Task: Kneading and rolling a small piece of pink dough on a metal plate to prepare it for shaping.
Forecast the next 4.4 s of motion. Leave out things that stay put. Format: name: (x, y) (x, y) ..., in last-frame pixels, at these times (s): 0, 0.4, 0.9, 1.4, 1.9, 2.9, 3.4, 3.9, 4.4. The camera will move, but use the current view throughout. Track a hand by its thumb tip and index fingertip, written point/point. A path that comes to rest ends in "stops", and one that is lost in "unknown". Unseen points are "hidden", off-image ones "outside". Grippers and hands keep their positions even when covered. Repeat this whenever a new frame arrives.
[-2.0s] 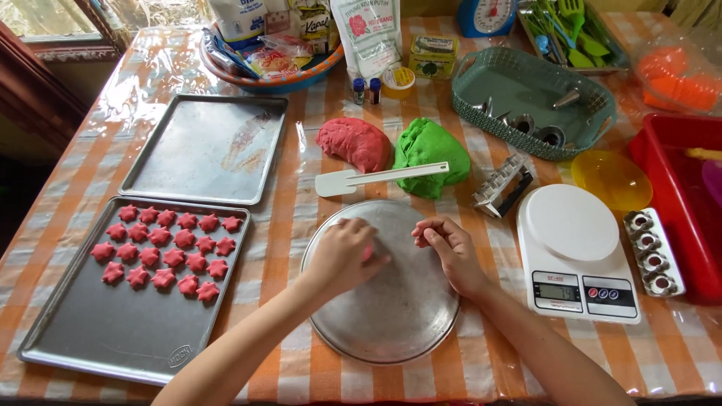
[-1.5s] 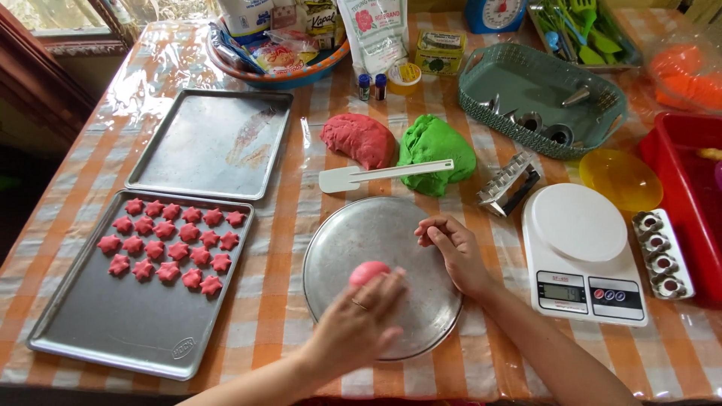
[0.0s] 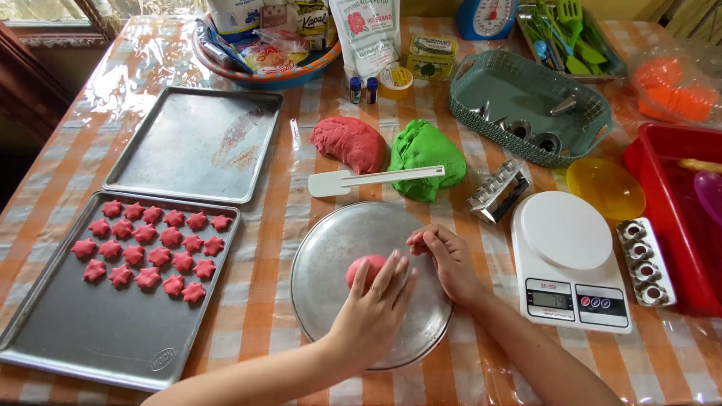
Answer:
small pink dough ball: (367, 275) (337, 274) (366, 301) (367, 296) (368, 292) (383, 312) (375, 304) (366, 296) (386, 289)
left hand: (399, 311)/(415, 272) (355, 260)/(350, 223) (410, 327)/(420, 320) (389, 235)/(376, 200) (391, 326)/(414, 299) (399, 331)/(393, 289) (429, 286)/(418, 260) (381, 315)/(378, 279) (434, 325)/(426, 297)
right hand: (427, 234)/(412, 244) (429, 233)/(414, 245) (442, 229)/(414, 244) (445, 228)/(415, 243) (456, 226)/(422, 243) stops

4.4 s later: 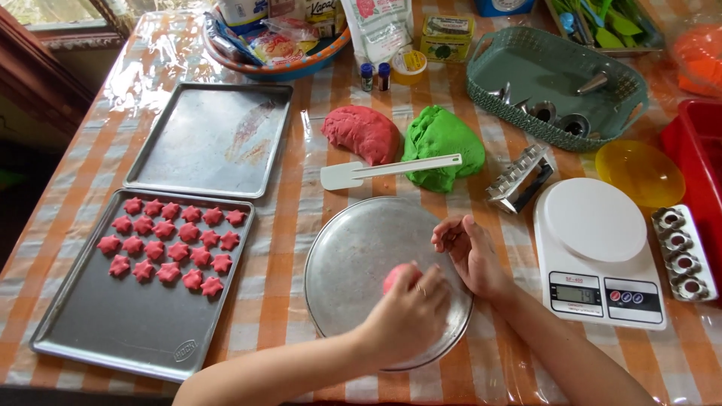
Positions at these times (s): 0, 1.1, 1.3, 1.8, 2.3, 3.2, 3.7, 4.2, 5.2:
small pink dough ball: (400, 282) (388, 256) (395, 280) (386, 280) (393, 262) stops
left hand: (450, 319)/(442, 291) (380, 269)/(398, 250) (401, 314)/(408, 258) (402, 313)/(391, 258) (398, 279)/(382, 222) (397, 267)/(390, 257) (393, 271)/(397, 262) (388, 271)/(386, 251) (378, 248)/(384, 261)
right hand: (469, 216)/(439, 233) (460, 220)/(433, 233) (458, 221)/(433, 233) (457, 221)/(434, 233) (445, 230)/(429, 235) (406, 262)/(395, 247) (405, 264)/(404, 260) (406, 267)/(410, 251) (422, 262)/(419, 229)

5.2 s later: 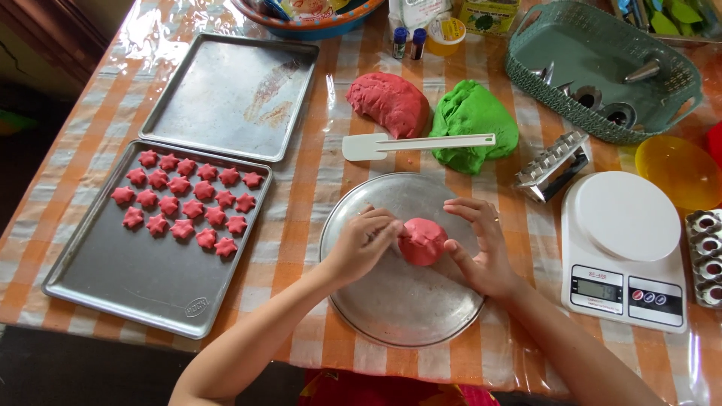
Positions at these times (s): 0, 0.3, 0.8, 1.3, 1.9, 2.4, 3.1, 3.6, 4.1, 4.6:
small pink dough ball: (422, 241) (421, 241) (422, 243) (419, 249) (420, 261) (419, 261) (419, 259) (422, 256) (414, 256) (421, 254)
left hand: (402, 225)/(407, 238) (404, 223)/(404, 234) (390, 213)/(391, 214) (409, 259)/(403, 226) (421, 253)/(425, 249) (394, 228)/(411, 227) (394, 231)/(411, 229) (419, 259)/(412, 258) (417, 269)/(410, 259) (422, 286)/(416, 258)
right hand: (447, 242)/(446, 208) (449, 241)/(444, 209) (417, 269)/(424, 220) (423, 267)/(424, 229) (422, 265)/(424, 243) (421, 269)/(418, 237) (420, 269)/(424, 240) (438, 258)/(436, 241) (430, 268)/(429, 261) (457, 258)/(457, 243)

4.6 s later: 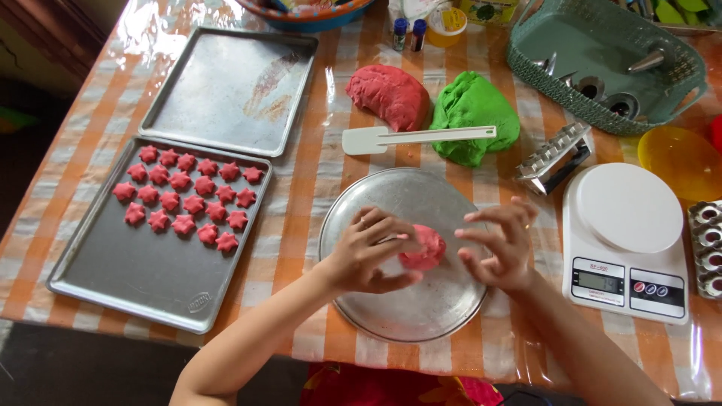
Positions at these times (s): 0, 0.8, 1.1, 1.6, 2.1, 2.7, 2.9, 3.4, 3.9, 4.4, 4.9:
small pink dough ball: (422, 248) (405, 225) (395, 233) (383, 243) (363, 228) (367, 252) (349, 218) (391, 253) (394, 250) (397, 247) (400, 243)
round metal plate: (404, 255) (395, 247) (391, 244) (394, 240) (389, 245) (392, 238) (394, 239) (389, 238) (389, 238) (403, 245) (415, 250)
left hand: (423, 279)/(417, 252) (406, 206)/(417, 212) (398, 261)/(416, 240) (423, 246)/(430, 221) (386, 195)/(365, 177) (390, 311)/(396, 258) (357, 213)/(349, 192) (427, 308)/(434, 276) (416, 251)/(404, 234) (423, 210)/(421, 207) (417, 212)/(421, 194)
right hand: (458, 251)/(458, 236) (438, 241)/(433, 203) (432, 246)/(421, 217) (439, 238)/(424, 213) (432, 242)/(418, 218) (438, 239)/(422, 214) (436, 239)/(422, 214) (438, 237)/(422, 212) (436, 237)/(424, 215) (441, 242)/(435, 220) (448, 234)/(451, 224)

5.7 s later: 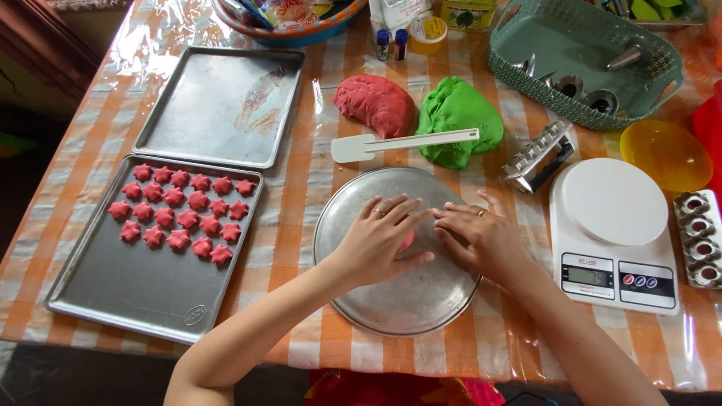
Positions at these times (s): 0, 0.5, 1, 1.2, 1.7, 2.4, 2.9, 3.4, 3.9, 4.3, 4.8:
small pink dough ball: (402, 238) (397, 233) (393, 229) (395, 233) (400, 246) (396, 238) (392, 234) (387, 215) (391, 214) (404, 247) hidden
left hand: (429, 257)/(429, 214) (430, 246)/(420, 242) (421, 233)/(417, 209) (426, 259)/(420, 250) (419, 251)/(422, 244) (422, 242)/(421, 234) (407, 241)/(406, 225) (394, 198)/(400, 193) (407, 221)/(412, 198) (428, 261)/(428, 231) (463, 246)/(451, 193)

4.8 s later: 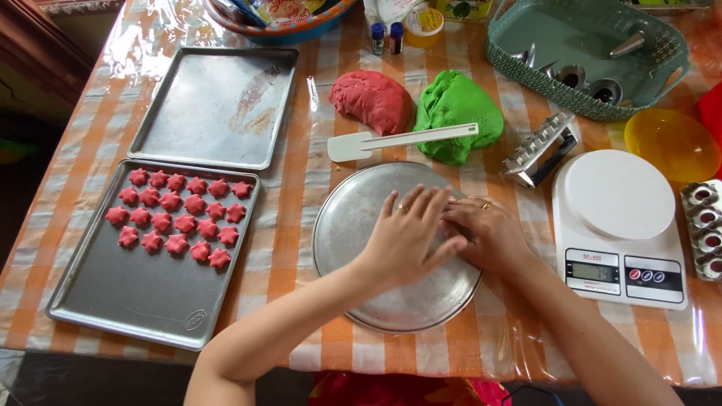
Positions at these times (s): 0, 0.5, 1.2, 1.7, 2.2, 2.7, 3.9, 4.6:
small pink dough ball: hidden hidden hidden (392, 229) (358, 248) (371, 253) (423, 214) (406, 241)
left hand: (463, 244)/(449, 190) (453, 236)/(476, 200) (436, 262)/(424, 250) (395, 221)/(398, 215) (340, 207)/(361, 198) (341, 202)/(356, 184) (385, 266)/(378, 201) (384, 262)/(379, 202)
right hand: (437, 233)/(439, 216) (448, 212)/(456, 215) (439, 214)/(440, 211) (440, 218)/(439, 217) (387, 262)/(390, 206) (355, 271)/(355, 235) (410, 230)/(406, 193) (397, 226)/(382, 217)

